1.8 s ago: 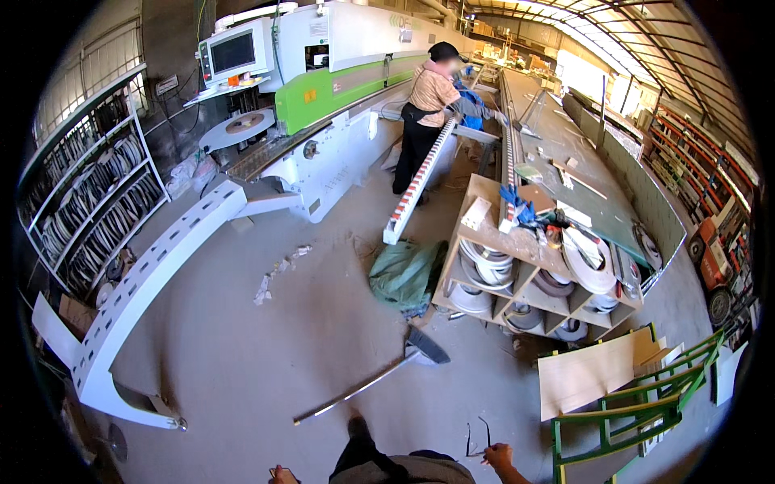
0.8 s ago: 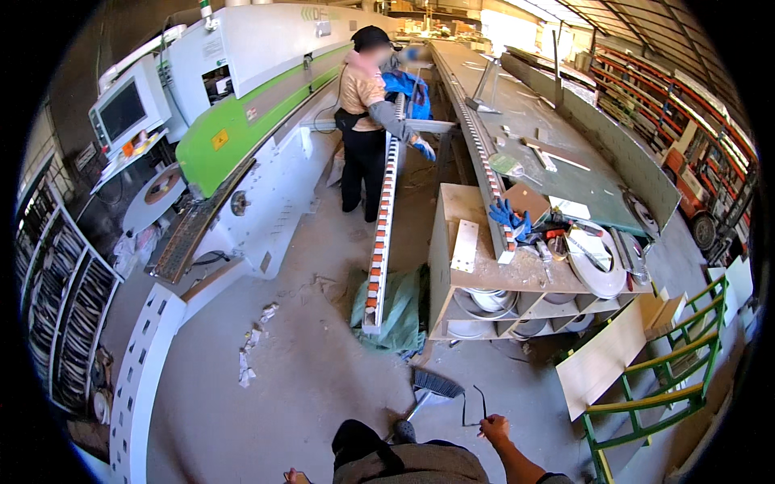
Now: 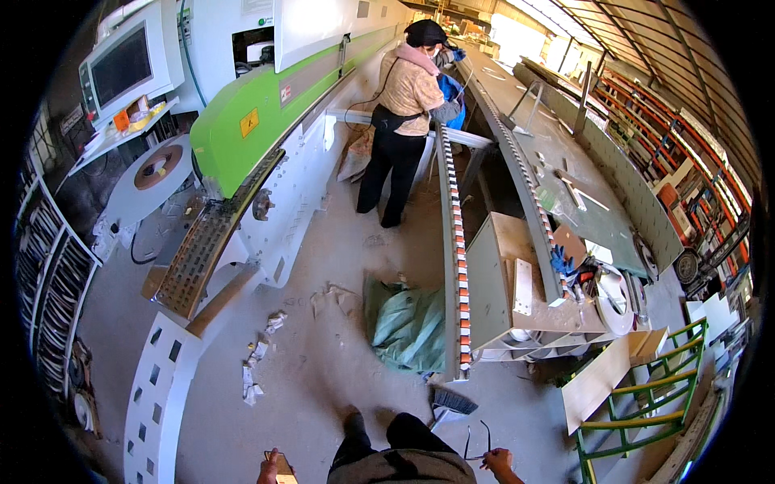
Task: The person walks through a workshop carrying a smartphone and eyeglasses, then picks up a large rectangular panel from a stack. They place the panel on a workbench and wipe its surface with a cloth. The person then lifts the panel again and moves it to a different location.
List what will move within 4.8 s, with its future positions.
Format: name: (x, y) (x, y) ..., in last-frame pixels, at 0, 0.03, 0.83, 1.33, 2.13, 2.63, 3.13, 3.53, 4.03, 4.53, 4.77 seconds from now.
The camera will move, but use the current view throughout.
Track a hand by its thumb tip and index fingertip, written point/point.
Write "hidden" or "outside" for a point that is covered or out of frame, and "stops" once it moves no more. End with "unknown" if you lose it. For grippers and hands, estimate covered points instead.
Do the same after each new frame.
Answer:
smartphone: (282, 469) (281, 468) (280, 313) (303, 236) (317, 166) (323, 150) (326, 149) stops
left hand: (272, 449)/(282, 461) (272, 447)/(282, 458) (274, 290)/(286, 303) (297, 216)/(310, 229) (313, 155)/(327, 166) (318, 140)/(330, 151) unknown
right hand: (486, 455)/(486, 458) (486, 456)/(485, 459) (430, 399)/(428, 402) (412, 319)/(410, 323) (408, 252)/(407, 256) (412, 257)/(412, 261) (418, 279)/(421, 281) (421, 275)/(424, 279) (419, 248)/(418, 255) (425, 263)/(428, 269) (425, 259)/(427, 266)

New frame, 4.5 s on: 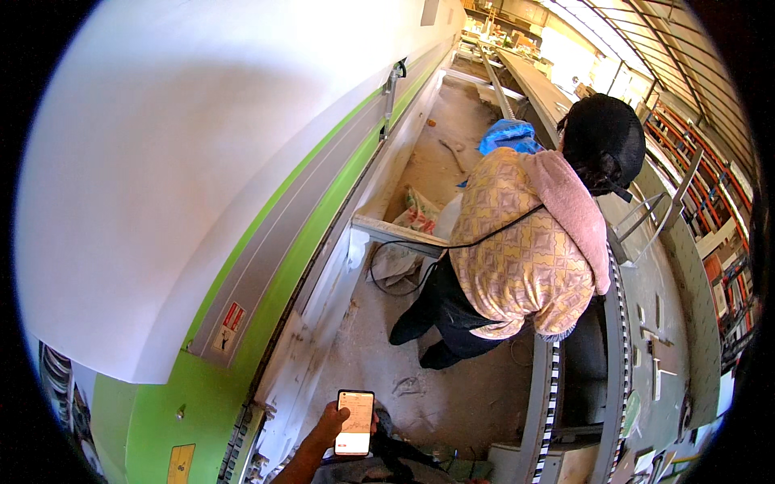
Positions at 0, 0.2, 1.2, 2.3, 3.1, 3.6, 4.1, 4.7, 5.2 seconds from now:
smartphone: (355, 422) (355, 425) (353, 436) (347, 436) (352, 439) (397, 457) (484, 452) (529, 452) (540, 449)
dark-framed eyeglasses: hidden hidden hidden (461, 472) (458, 470) outside (557, 480) (573, 466) (574, 473)
left hand: (347, 408)/(369, 406) (347, 411)/(367, 407) (345, 425)/(366, 418) (340, 424)/(361, 418) (343, 425)/(370, 422) (398, 448)/(416, 445) (497, 445)/(489, 443) (543, 446)/(526, 446) (554, 442)/(537, 443)
right hand: (466, 483)/outside (467, 481)/outside (469, 483)/outside (466, 481)/outside outside outside outside (570, 483)/outside outside

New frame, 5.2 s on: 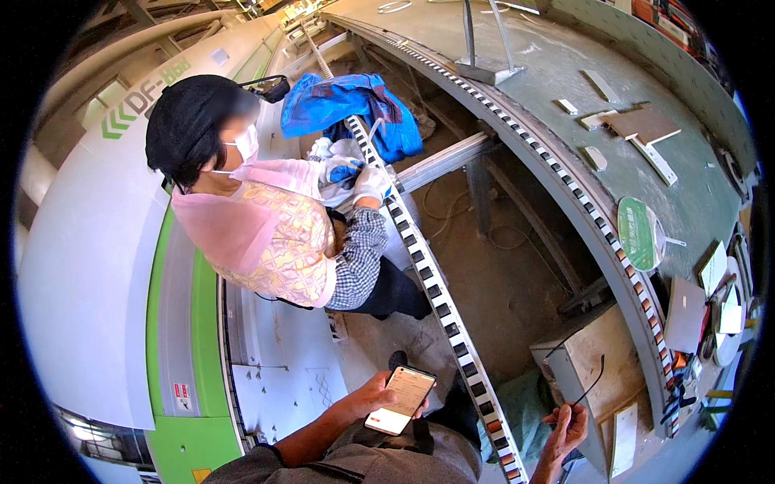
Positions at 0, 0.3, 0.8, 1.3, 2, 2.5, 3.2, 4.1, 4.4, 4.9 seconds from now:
smartphone: (401, 401) (399, 395) (367, 379) (332, 384) (305, 381) (291, 380) (286, 370) (282, 355) (298, 361) (338, 429)
dark-framed eyeglasses: (567, 381) (565, 385) (540, 381) (499, 366) (463, 348) (459, 337) (425, 329) (435, 310) (449, 379) outside
left hand: (393, 395)/(425, 385) (394, 389)/(427, 383) (357, 376)/(398, 369) (320, 380)/(361, 371) (290, 378)/(329, 369) (280, 377)/(310, 368) (269, 368)/(308, 359) (267, 353)/(304, 345) (284, 352)/(325, 352) (324, 421)/(370, 423)
right hand: (569, 407)/(565, 407) (566, 412)/(562, 414) (542, 407)/(539, 408) (505, 395)/(504, 396) (468, 381)/(473, 385) (464, 367)/(471, 368) (432, 361)/(439, 366) (441, 342)/(447, 345) (444, 412)/(447, 416) outside

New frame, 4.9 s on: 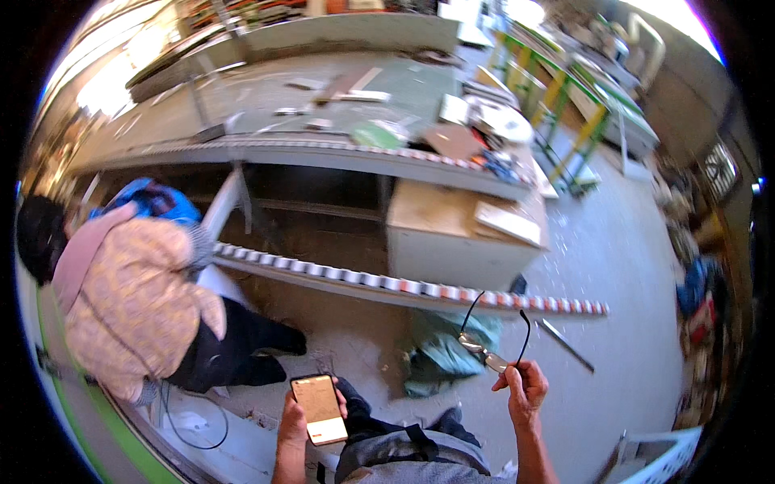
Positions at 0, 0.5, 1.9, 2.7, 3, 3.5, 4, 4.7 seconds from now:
smartphone: (320, 409) (594, 366) (703, 272) (665, 244) (672, 219) (669, 197) (639, 215) (620, 168)
dark-framed eyeglasses: (489, 342) (630, 419) (731, 298) (679, 289) (670, 302) (670, 272) (663, 212) (653, 182)
left hand: (298, 405)/(335, 384) (598, 350)/(593, 348) (706, 254)/(701, 260) (664, 230)/(660, 239) (672, 206)/(668, 215) (668, 186)/(664, 194) (633, 204)/(633, 211) (614, 159)/(613, 164)
right hand: (512, 370)/(511, 370) (626, 442)/(623, 441) (738, 302)/(736, 303) (685, 295)/(684, 299) (675, 308)/(674, 313) (673, 277)/(673, 280) (666, 216)/(667, 217) (654, 184)/(655, 186)

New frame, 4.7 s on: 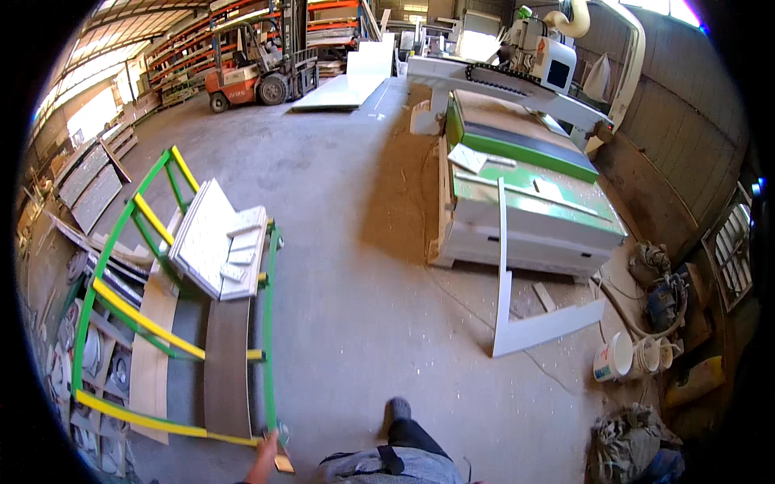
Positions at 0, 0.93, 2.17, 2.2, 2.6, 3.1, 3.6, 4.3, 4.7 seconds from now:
smartphone: (280, 456) (278, 296) (289, 222) (288, 220) (246, 174) (238, 165) (232, 159) (185, 167) (184, 175)
dark-framed eyeglasses: (467, 471) hidden (318, 149) (318, 148) (291, 139) (265, 132) (245, 126) (217, 133) (194, 142)
left hand: (267, 434)/(266, 441) (274, 276)/(280, 292) (282, 215)/(288, 223) (281, 213)/(286, 221) (244, 168)/(248, 174) (233, 162)/(238, 168) (226, 159)/(232, 163) (180, 166)/(185, 169) (178, 178)/(184, 177)
right hand: (463, 479)/outside (437, 294)/(442, 298) (326, 145)/(327, 147) (326, 144)/(327, 147) (326, 148)/(330, 149) (290, 139)/(293, 140) (249, 123)/(250, 124) (222, 130)/(224, 130) (196, 137)/(200, 137)

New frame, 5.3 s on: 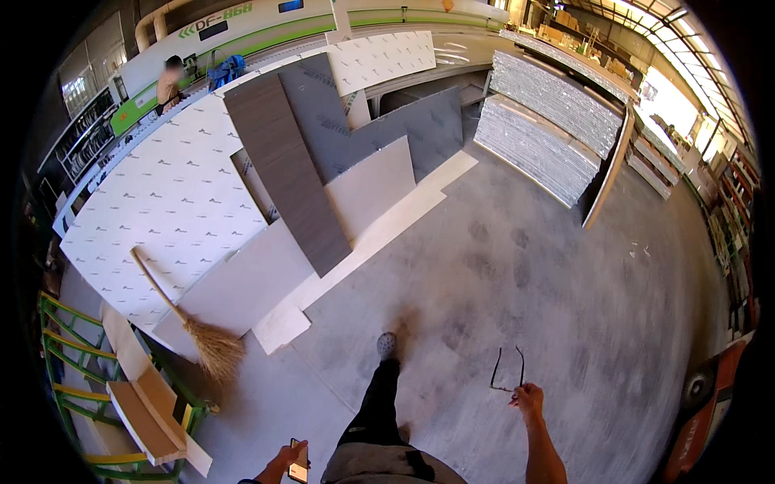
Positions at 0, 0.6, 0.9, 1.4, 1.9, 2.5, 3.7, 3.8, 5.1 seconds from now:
smartphone: (298, 461) (335, 305) (356, 269) (396, 244) (426, 211) (447, 185) (444, 158) (442, 160) (465, 164)
dark-framed eyeglasses: (506, 375) (508, 373) (512, 349) (536, 220) (516, 166) (488, 142) (486, 117) (487, 117) (503, 127)
left hand: (306, 442)/(305, 452) (345, 287)/(341, 299) (365, 253)/(360, 266) (398, 228)/(397, 244) (425, 202)/(428, 212) (437, 180)/(444, 189) (437, 150)/(438, 161) (434, 153)/(437, 163) (456, 160)/(461, 169)
right hand: (520, 390)/(518, 393) (514, 385)/(509, 393) (511, 358)/(505, 366) (544, 229)/(545, 230) (527, 167)/(527, 170) (498, 138)/(499, 140) (494, 115)/(495, 118) (496, 116)/(497, 119) (507, 125)/(508, 127)

